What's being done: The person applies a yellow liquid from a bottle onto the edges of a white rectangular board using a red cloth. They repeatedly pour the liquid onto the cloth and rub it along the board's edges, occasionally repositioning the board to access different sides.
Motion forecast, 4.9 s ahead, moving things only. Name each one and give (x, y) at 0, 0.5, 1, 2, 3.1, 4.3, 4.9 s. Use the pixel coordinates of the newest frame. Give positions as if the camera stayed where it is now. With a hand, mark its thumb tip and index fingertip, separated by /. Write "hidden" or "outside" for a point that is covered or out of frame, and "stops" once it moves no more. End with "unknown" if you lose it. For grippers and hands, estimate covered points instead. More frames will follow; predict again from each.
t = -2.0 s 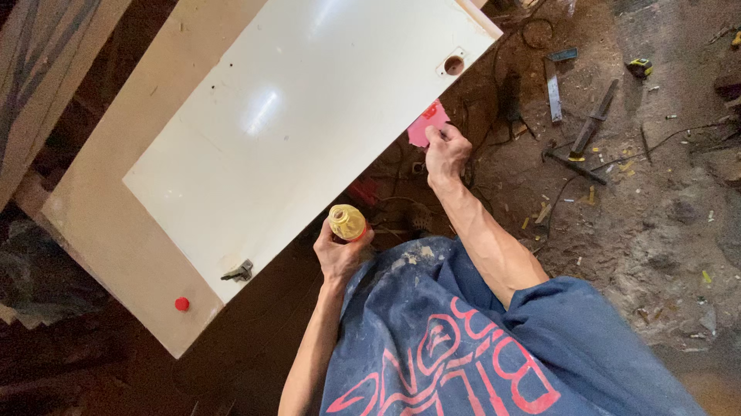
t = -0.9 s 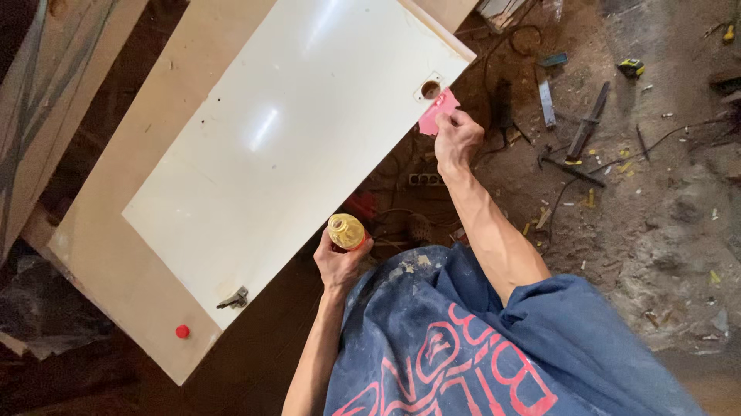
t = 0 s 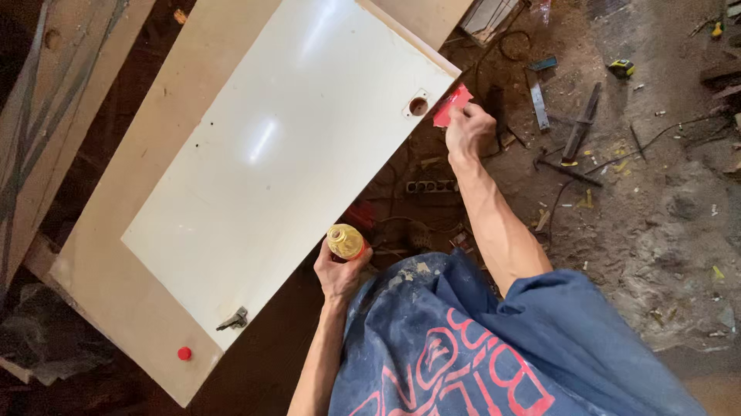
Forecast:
plastic bottle of yellow glue with red label: (346, 243) (345, 242) (344, 241) (340, 240) (334, 248) (333, 247) (326, 251)
flat red spreader piece: (452, 106) (455, 94) (447, 90) (419, 133) (440, 125) (449, 108) (422, 130)
left hand: (368, 247)/(348, 229) (369, 248)/(350, 229) (367, 248)/(347, 230) (361, 251)/(344, 228) (357, 258)/(338, 233) (357, 255)/(338, 232) (351, 261)/(330, 236)
right hand: (453, 110)/(452, 113) (460, 97)/(456, 102) (455, 93)/(454, 86) (428, 133)/(420, 145) (443, 128)/(439, 124) (452, 114)/(451, 109) (418, 140)/(413, 145)

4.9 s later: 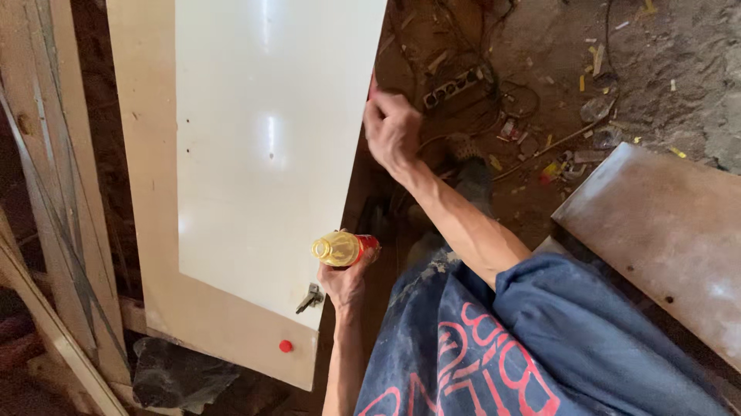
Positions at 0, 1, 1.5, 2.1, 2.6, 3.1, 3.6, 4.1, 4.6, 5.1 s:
plastic bottle of yellow glue with red label: (344, 250) (355, 263) (357, 288) (354, 188) (368, 98) (381, 63) (380, 68) (376, 72) (374, 68) (384, 82)
flat red spreader piece: (372, 88) (381, 132) (375, 175) (375, 125) (407, 39) outside (423, 5) (424, 11) stops
left hand: (370, 249)/(342, 233) (379, 256)/(347, 247) (377, 278)/(346, 274) (367, 201)/(327, 180) (373, 117)/(337, 94) (369, 103)/(344, 66) (367, 114)/(345, 69) (369, 116)/(343, 72) (362, 111)/(340, 70) (393, 111)/(353, 83)
right hand: (373, 100)/(372, 108) (382, 137)/(385, 132) (374, 173)/(379, 167) (382, 120)/(376, 110) (416, 31)/(409, 19) outside outside outside/(420, 0) outside outside

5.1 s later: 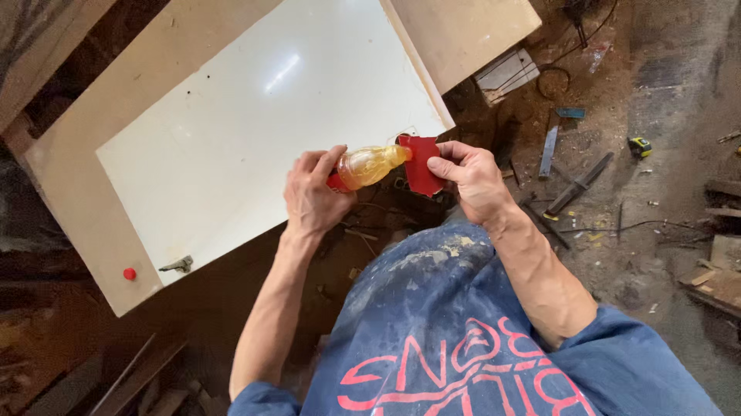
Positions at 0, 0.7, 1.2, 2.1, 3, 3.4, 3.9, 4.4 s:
plastic bottle of yellow glue with red label: (361, 169) (370, 179) stops
flat red spreader piece: (420, 163) (415, 130) (410, 131) (410, 138) (407, 133) (379, 118) (407, 145) (397, 132)
left hand: (349, 189)/(341, 148) (398, 182)/(373, 166) stops
right hand: (433, 160)/(425, 152) (425, 126)/(424, 120) (418, 122)/(414, 120) (418, 129)/(413, 124) (416, 127)/(414, 133) (392, 115)/(392, 129) (414, 137)/(409, 133) (407, 124)/(407, 137)

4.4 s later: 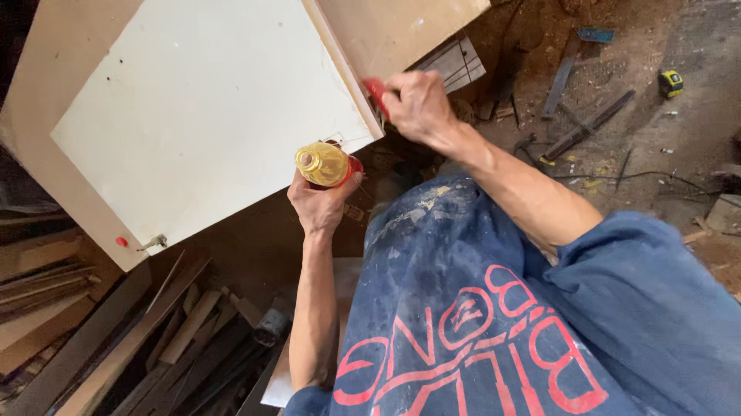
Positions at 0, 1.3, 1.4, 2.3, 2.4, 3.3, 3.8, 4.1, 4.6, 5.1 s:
plastic bottle of yellow glue with red label: (326, 166) (324, 159) (326, 156) (326, 158) (332, 165) (335, 194) (343, 184) (339, 173) (319, 167) (322, 170)
flat red spreader piece: (376, 96) (335, 45) (332, 41) (427, 127) (432, 145) (426, 194) (421, 200) (393, 179) (378, 172) (377, 173)
left hand: (358, 172)/(328, 147) (359, 162)/(329, 142) (359, 158)/(329, 140) (362, 160)/(329, 139) (368, 173)/(337, 145) (360, 217)/(332, 174) (346, 206)/(333, 162) (311, 178)/(318, 153) (288, 171)/(297, 147) (292, 176)/(301, 152)
right hand: (387, 89)/(389, 101) (361, 44)/(352, 45) (350, 31)/(344, 42) (432, 110)/(423, 111) (437, 131)/(427, 133) (432, 189)/(425, 192) (432, 194)/(425, 192) (406, 176)/(404, 169) (388, 169)/(386, 164) (389, 170)/(387, 164)

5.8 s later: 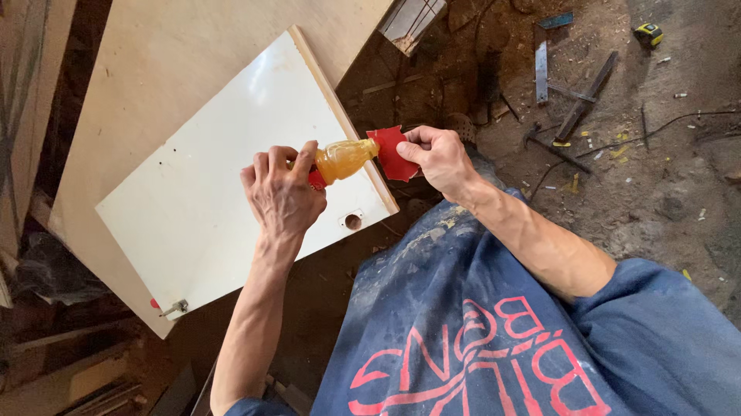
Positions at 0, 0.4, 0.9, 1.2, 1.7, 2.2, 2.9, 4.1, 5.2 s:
plastic bottle of yellow glue with red label: (337, 162) (347, 158) (353, 129) (309, 102) (319, 84) (319, 83) (318, 85) (315, 86) (313, 89)
flat red spreader piece: (393, 153) (398, 146) (395, 93) (367, 70) (355, 60) (358, 70) (355, 71) (327, 36) (307, 17)
left hand: (311, 175)/(314, 146) (337, 181)/(325, 143) (377, 136)/(348, 110) (344, 101)/(309, 87) (351, 80)/(308, 65) (351, 81)/(308, 64) (350, 83)/(308, 69) (343, 82)/(309, 73) (344, 85)/(308, 77)
right hand: (401, 145)/(395, 145) (410, 139)/(405, 139) (406, 85)/(400, 87) (372, 60)/(370, 64) (362, 48)/(362, 49) (366, 58)/(364, 60) (365, 60)/(360, 64) (342, 32)/(337, 42) (316, 16)/(317, 33)

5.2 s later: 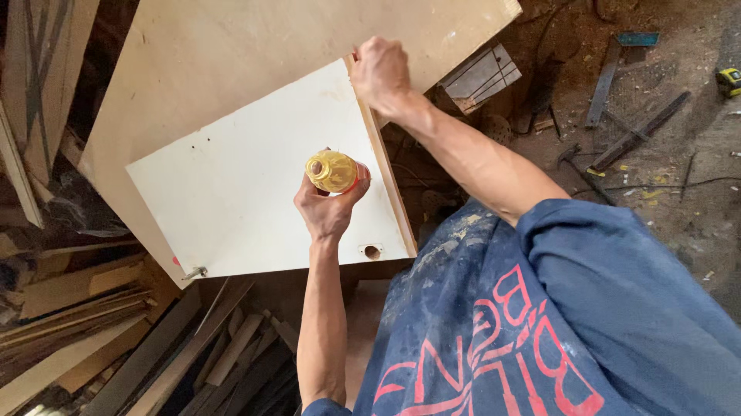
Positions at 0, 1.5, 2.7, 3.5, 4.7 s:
plastic bottle of yellow glue with red label: (336, 172) (336, 172) (336, 190) (329, 199) (330, 196)
flat red spreader piece: (354, 57) hidden (409, 139) (429, 167) (383, 81)
left hand: (366, 175)/(335, 154) (369, 177)/(335, 152) (367, 197)/(334, 167) (362, 207)/(326, 173) (366, 196)/(323, 172)
right hand: (363, 57)/(362, 74) (389, 81)/(390, 98) (418, 149)/(415, 149) (431, 182)/(427, 184) (392, 88)/(389, 98)

